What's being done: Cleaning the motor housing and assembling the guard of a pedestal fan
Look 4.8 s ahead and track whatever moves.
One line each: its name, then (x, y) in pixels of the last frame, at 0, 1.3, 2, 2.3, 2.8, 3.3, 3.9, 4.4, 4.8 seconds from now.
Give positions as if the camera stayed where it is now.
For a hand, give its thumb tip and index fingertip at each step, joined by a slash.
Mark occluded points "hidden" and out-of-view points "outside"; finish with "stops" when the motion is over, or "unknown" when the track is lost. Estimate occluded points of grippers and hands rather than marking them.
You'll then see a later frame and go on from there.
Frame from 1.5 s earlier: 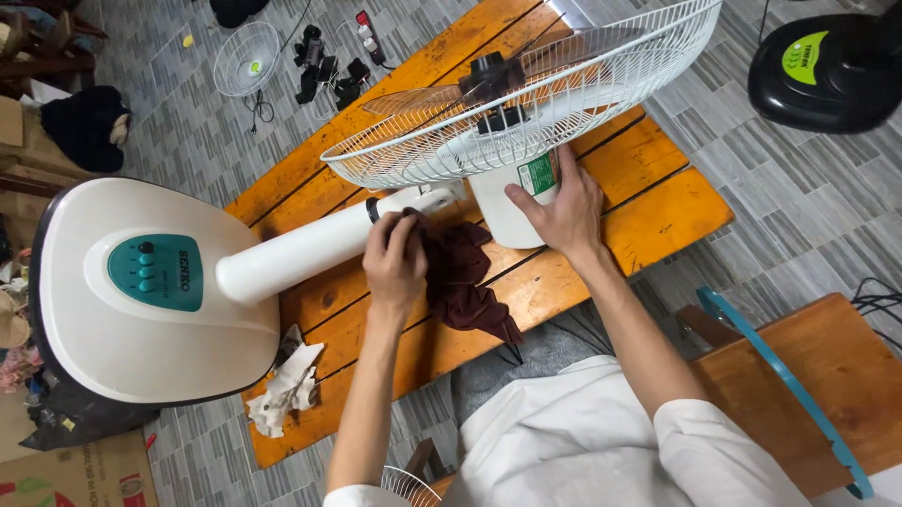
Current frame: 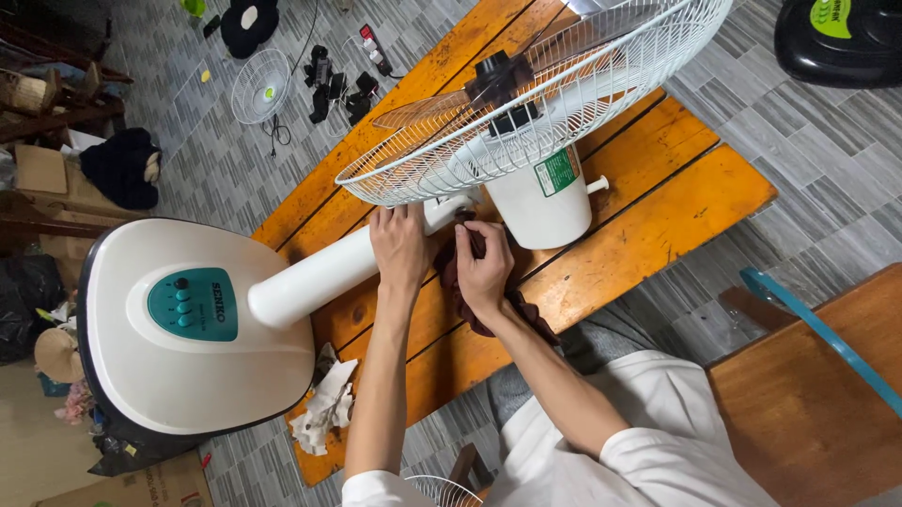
maroon cloth: (462, 286) (458, 288) (476, 286) (473, 297) (478, 290) (476, 289) (472, 299) stops
left hand: (424, 232)/(418, 211) (429, 236)/(419, 213) (458, 248)/(460, 231) (461, 241)/(461, 234) (447, 219)/(436, 197) (447, 219)/(434, 198) (436, 203)/(438, 203) (452, 209)/(442, 201) (452, 218)/(442, 201)
right hand: (461, 224)/(465, 218) (460, 216)/(462, 212) (489, 252)/(490, 236) (468, 255)/(459, 261) (477, 216)/(474, 207) (465, 215)/(465, 207) (469, 222)/(467, 215) stops

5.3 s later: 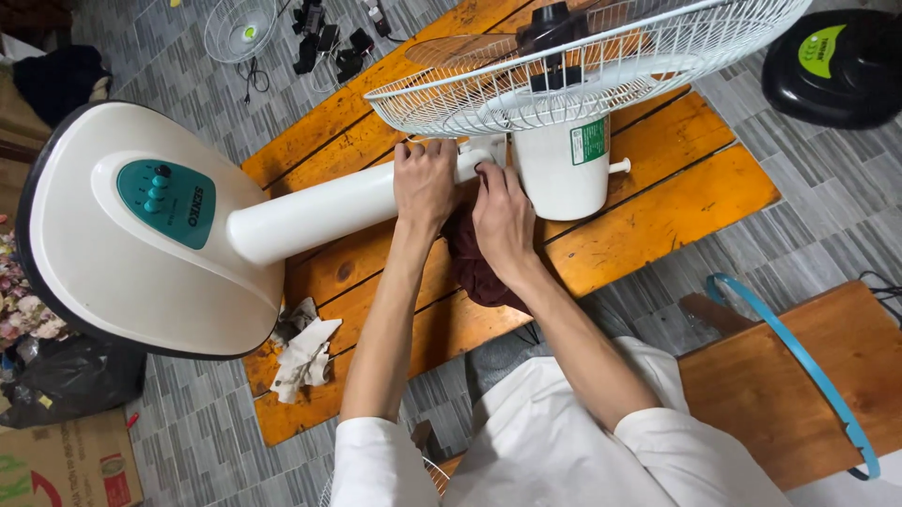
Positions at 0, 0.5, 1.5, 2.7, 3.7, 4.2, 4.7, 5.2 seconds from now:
maroon cloth: (472, 262) (478, 264) (486, 273) (483, 255) (464, 210) (491, 268) (470, 278) (475, 275)
right hand: (484, 178)/(479, 167) (483, 172)/(487, 164) (483, 178)/(480, 172) (492, 186)/(494, 175) (480, 164)/(475, 168) (485, 180)/(479, 175) (468, 190)/(470, 182) (477, 181)/(480, 196)

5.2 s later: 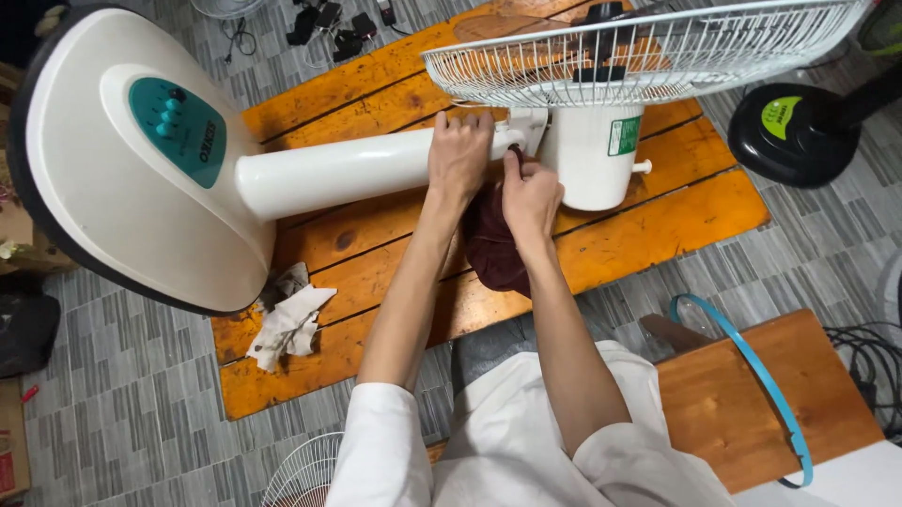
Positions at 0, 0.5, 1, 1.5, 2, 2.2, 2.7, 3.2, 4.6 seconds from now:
white pedestal fan with teal panel: (400, 162) (399, 161) (397, 157) (396, 160) (387, 164) (383, 161) stops
maroon cloth: (492, 248) (481, 239) (495, 245) (495, 243) (535, 244) (541, 241) (540, 233) (552, 227) (578, 225)
left hand: (480, 127)/(482, 128) (480, 129)/(479, 128) (478, 126)/(479, 128) (477, 128)/(477, 129) (465, 158)/(469, 129) (465, 164)/(468, 131) (464, 167)/(460, 134) (461, 161)/(460, 130) (453, 162)/(452, 136)
right hand: (513, 155)/(510, 172) (510, 147)/(513, 152) (517, 152)/(512, 144) (501, 158)/(493, 180) (617, 226)/(618, 213) (625, 221)/(648, 178) (619, 184)/(622, 160) (645, 173)/(663, 120) (648, 194)/(697, 189)

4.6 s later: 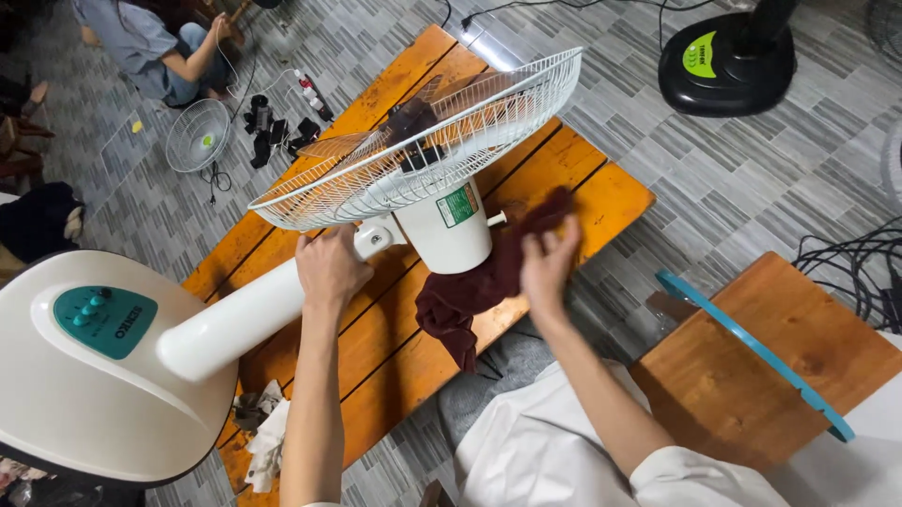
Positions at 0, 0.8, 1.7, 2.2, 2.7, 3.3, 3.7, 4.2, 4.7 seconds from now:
right hand: (529, 240)/(576, 219) (521, 237)/(520, 221) (507, 227)/(496, 217) (508, 232)/(492, 222) (495, 221)/(491, 222) (484, 214)/(486, 214) (498, 230)/(497, 231) (519, 220)/(514, 215) (497, 219)/(495, 218)

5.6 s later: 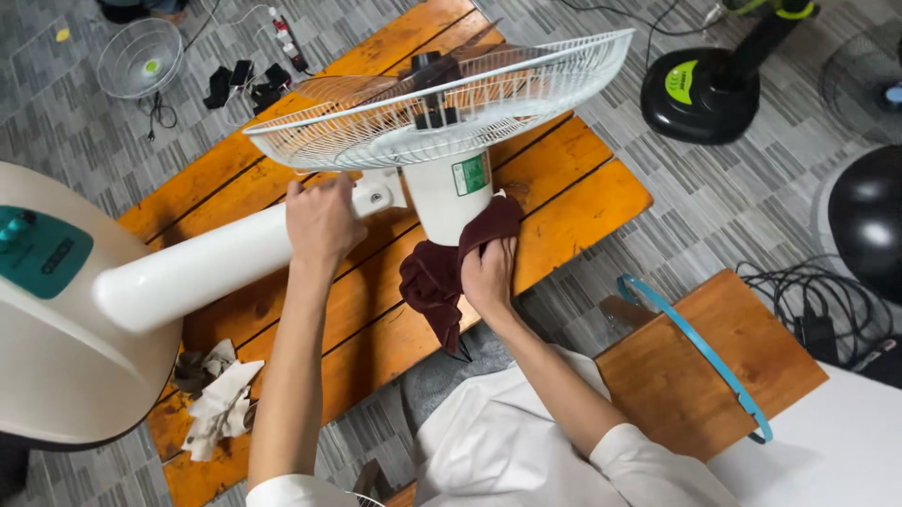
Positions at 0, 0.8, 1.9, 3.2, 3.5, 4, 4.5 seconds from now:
white pedestal fan with teal panel: (264, 241) (269, 239) (269, 241) (292, 248) (286, 249) (259, 247) (184, 256)
maroon cloth: (447, 268) (456, 256) (485, 250) (480, 266) (479, 270) (482, 263) (518, 184)
left hand: (364, 220)/(345, 193) (360, 219)/(345, 193) (353, 220)/(345, 190) (220, 296)/(196, 266) (208, 284)/(199, 261) (201, 299)/(159, 251) (149, 321)/(104, 246)
right hand: (471, 248)/(473, 225) (481, 155)/(478, 158) (531, 173)/(533, 179) (504, 206)/(501, 186) (512, 201)/(512, 192) (512, 186)/(522, 182) (474, 85)/(453, 73)

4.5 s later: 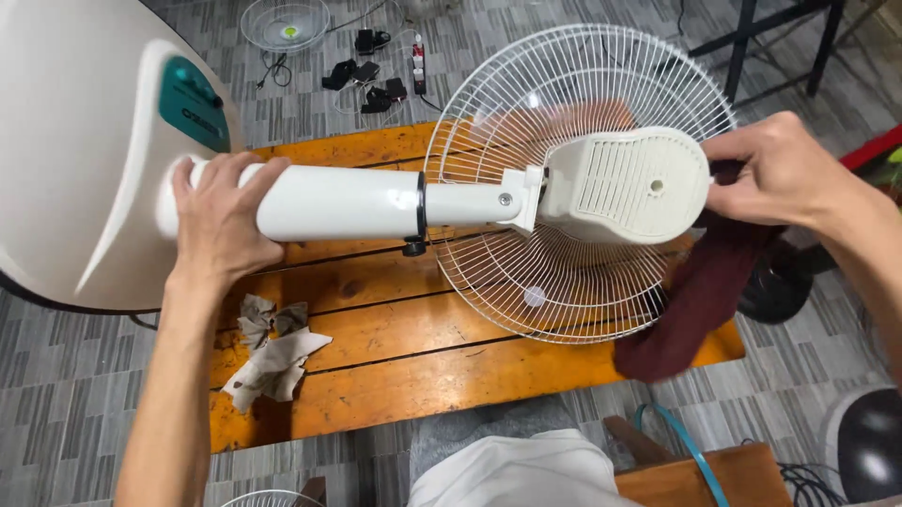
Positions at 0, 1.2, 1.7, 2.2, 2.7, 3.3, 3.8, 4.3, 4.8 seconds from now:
white pedestal fan with teal panel: (369, 203) (416, 209) (405, 229) (414, 228) (415, 225) (413, 222) (408, 223) (380, 231) (373, 226)
maroon cloth: (708, 282) (699, 251) (731, 235) (648, 257) (594, 279) (641, 245) (593, 282) (659, 287) (635, 271)
left hand: (274, 241)/(287, 158) (285, 257)/(320, 192) (289, 282)/(322, 205) (295, 278)/(324, 211) (300, 274)/(325, 214) (294, 275)/(322, 207) (295, 278)/(322, 204) (280, 282)/(315, 202) (280, 275)/(309, 202)
right hand: (713, 186)/(694, 167) (678, 159)/(662, 143) (707, 125)/(701, 102) (538, 216)/(552, 202) (540, 217)/(544, 210) (556, 160)/(564, 160) (539, 203)/(544, 207) (687, 268)/(686, 247) (490, 211)/(521, 195)

